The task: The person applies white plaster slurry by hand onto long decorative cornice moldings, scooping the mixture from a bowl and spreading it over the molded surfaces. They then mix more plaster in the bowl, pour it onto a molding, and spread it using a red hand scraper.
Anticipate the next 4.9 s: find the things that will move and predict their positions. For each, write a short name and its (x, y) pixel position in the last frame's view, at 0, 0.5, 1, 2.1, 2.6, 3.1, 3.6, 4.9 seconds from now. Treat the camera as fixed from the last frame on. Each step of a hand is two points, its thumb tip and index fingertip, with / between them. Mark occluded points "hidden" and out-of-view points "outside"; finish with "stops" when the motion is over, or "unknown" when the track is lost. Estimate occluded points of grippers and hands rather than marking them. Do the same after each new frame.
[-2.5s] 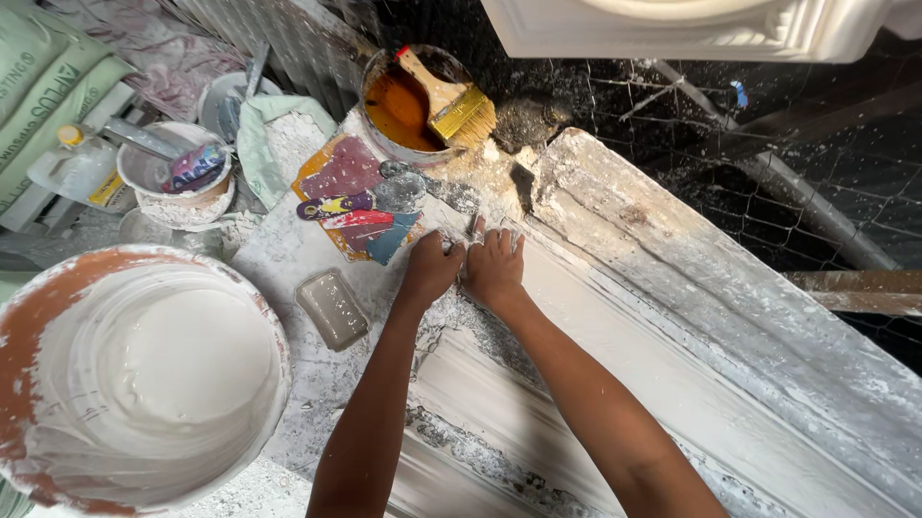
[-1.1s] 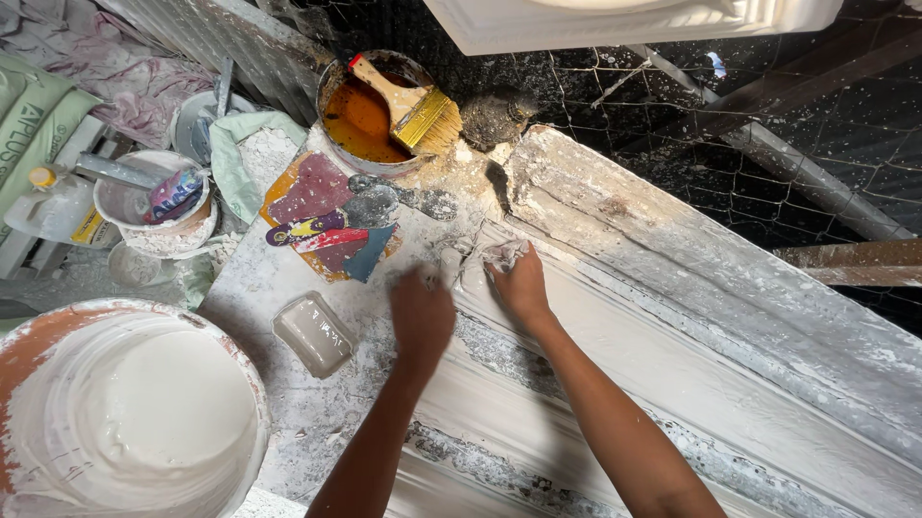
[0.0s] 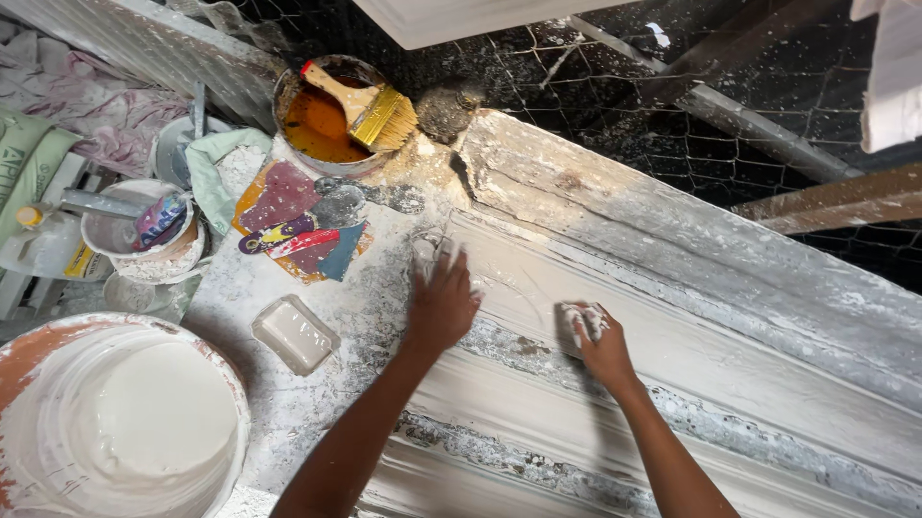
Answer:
left hand: (480, 292)/(461, 265) (503, 285)/(484, 255) (462, 280)/(445, 256) (512, 300)/(500, 272) (449, 282)/(441, 265) (567, 332)/(558, 296) (456, 277)/(446, 256) (466, 375)/(450, 342)
right hand: (576, 322)/(578, 305) (638, 341)/(651, 323) (523, 289)/(517, 261) (538, 313)/(542, 275) (474, 306)/(493, 261) (609, 349)/(633, 314) (494, 302)/(512, 258) (665, 278)/(650, 293)

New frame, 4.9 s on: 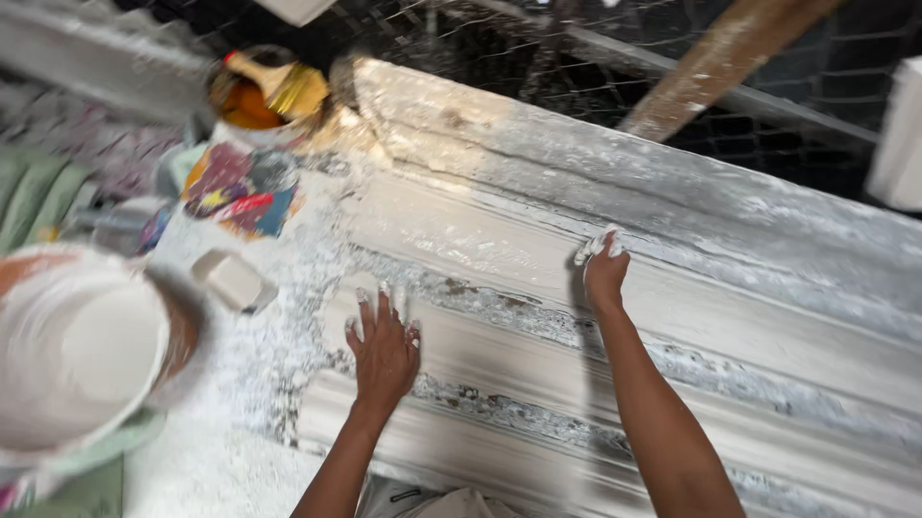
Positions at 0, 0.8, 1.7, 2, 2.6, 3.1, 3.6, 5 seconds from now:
orange plaster bucket: (75, 350) (75, 350) (129, 320) (132, 323) (128, 326) (125, 328) (131, 326) (156, 318)
left hand: (414, 328)/(398, 299) (359, 390)/(330, 383) (128, 320)/(105, 319) (132, 305)/(123, 311) (131, 305)/(119, 306) (128, 308)/(115, 305) (134, 309)/(125, 308) (148, 306)/(137, 304)
right hand: (612, 227)/(603, 246) (490, 194)/(482, 192) (226, 322)/(227, 296) (283, 311)/(290, 306) (297, 316)/(305, 314) (294, 324)/(302, 324) (285, 336)/(296, 333) (248, 296)/(261, 288)

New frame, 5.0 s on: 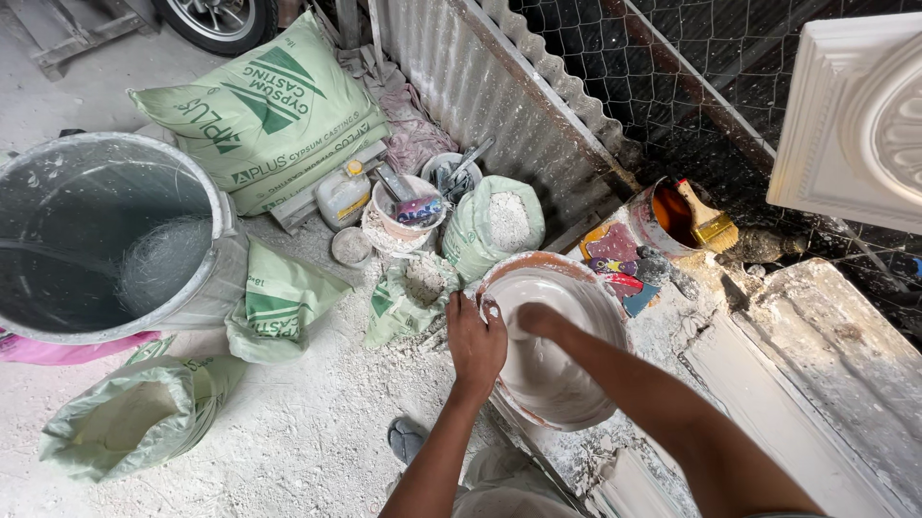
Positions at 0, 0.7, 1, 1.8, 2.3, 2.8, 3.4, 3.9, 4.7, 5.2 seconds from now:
right hand: (506, 323)/(511, 321) (497, 340)/(491, 330) (537, 354)/(539, 350) (487, 344)/(495, 342) (505, 327)/(513, 318) (509, 323)/(515, 315) (494, 337)/(498, 330) (492, 332)/(495, 328) (521, 360)/(521, 359) (522, 364)/(521, 364)

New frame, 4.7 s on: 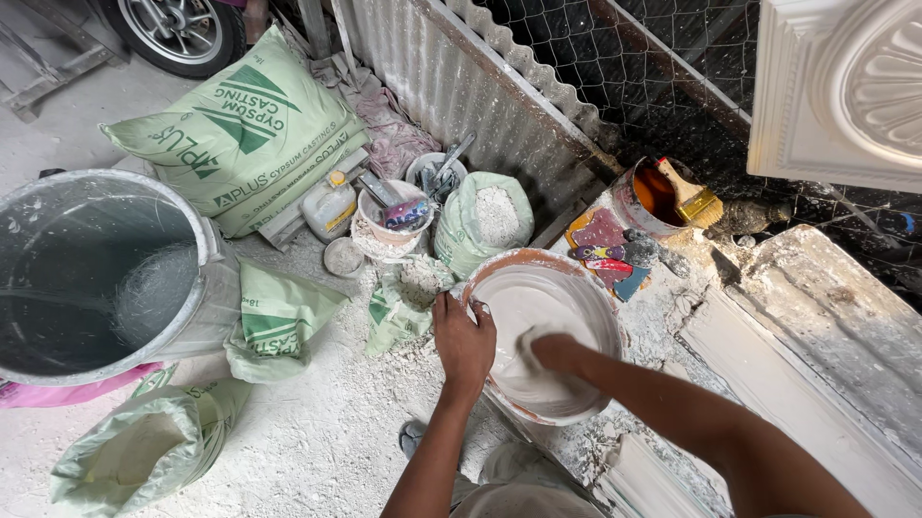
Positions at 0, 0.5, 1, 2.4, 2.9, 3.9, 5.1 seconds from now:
left hand: (476, 304)/(453, 292) (476, 306)/(457, 294) (475, 306)/(455, 296) (473, 302)/(452, 293) (472, 303)/(453, 293) (476, 305)/(454, 294) (490, 303)/(473, 293)
right hand: (521, 354)/(521, 352) (522, 357)/(522, 358) (521, 372)/(522, 371) (499, 376)/(494, 361) (492, 371)/(484, 353) (486, 360)/(483, 339) (526, 364)/(523, 353)

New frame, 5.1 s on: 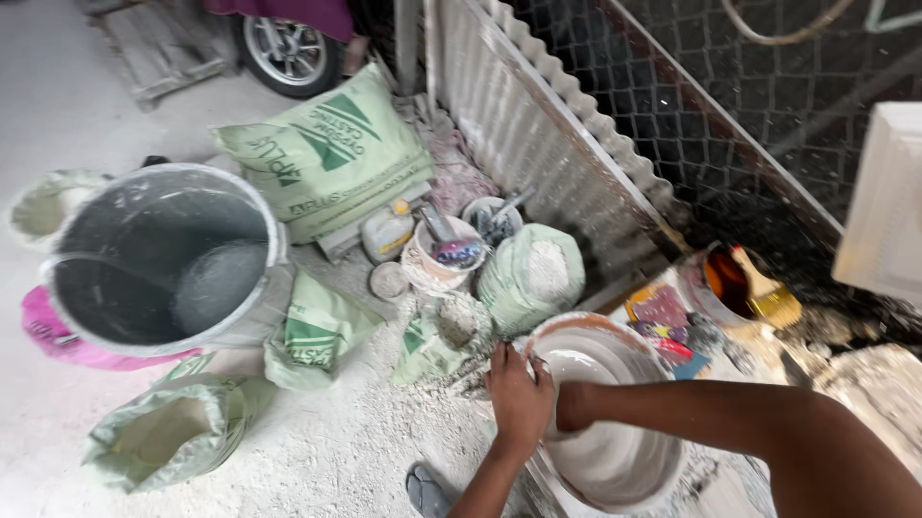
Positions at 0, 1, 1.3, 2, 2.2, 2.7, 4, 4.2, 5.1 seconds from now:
orange plaster bucket: (602, 411) (585, 406) (572, 401) (543, 385) (530, 371) (650, 392) (706, 353) (704, 349) (707, 361)
left hand: (536, 361)/(519, 347) (521, 349)/(508, 336) (508, 351)/(493, 342) (488, 336)/(456, 324) (489, 323)/(463, 321) (617, 345)/(601, 354) (713, 355)/(713, 338) (705, 349)/(706, 334) (732, 365)/(731, 353)
right hand: (555, 430)/(553, 417) (560, 346)/(559, 344) (566, 339)/(566, 337) (632, 395)/(649, 399) (598, 396)/(602, 396) (733, 419)/(711, 417) (737, 361)/(724, 367) (735, 360)/(723, 366) (728, 379)/(719, 398)

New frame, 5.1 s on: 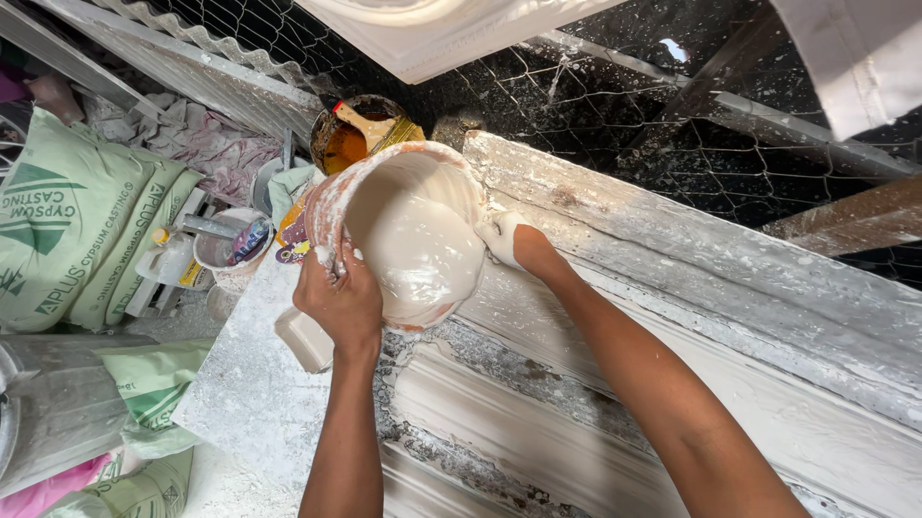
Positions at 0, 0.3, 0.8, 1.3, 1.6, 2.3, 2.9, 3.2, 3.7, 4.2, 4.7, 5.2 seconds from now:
orange plaster bucket: (396, 236) (430, 244) (527, 272) (719, 343) (874, 400) outside outside outside outside outside outside outside
left hand: (345, 245)/(338, 233) (386, 255)/(380, 246) (506, 295)/(503, 284) (739, 384)/(737, 384) outside outside outside outside outside outside outside outside
right hand: (477, 226)/(491, 246) (504, 234)/(517, 260) (587, 255)/(594, 279) (755, 314)/(750, 328) (909, 359)/(894, 353) outside outside outside outside outside outside outside

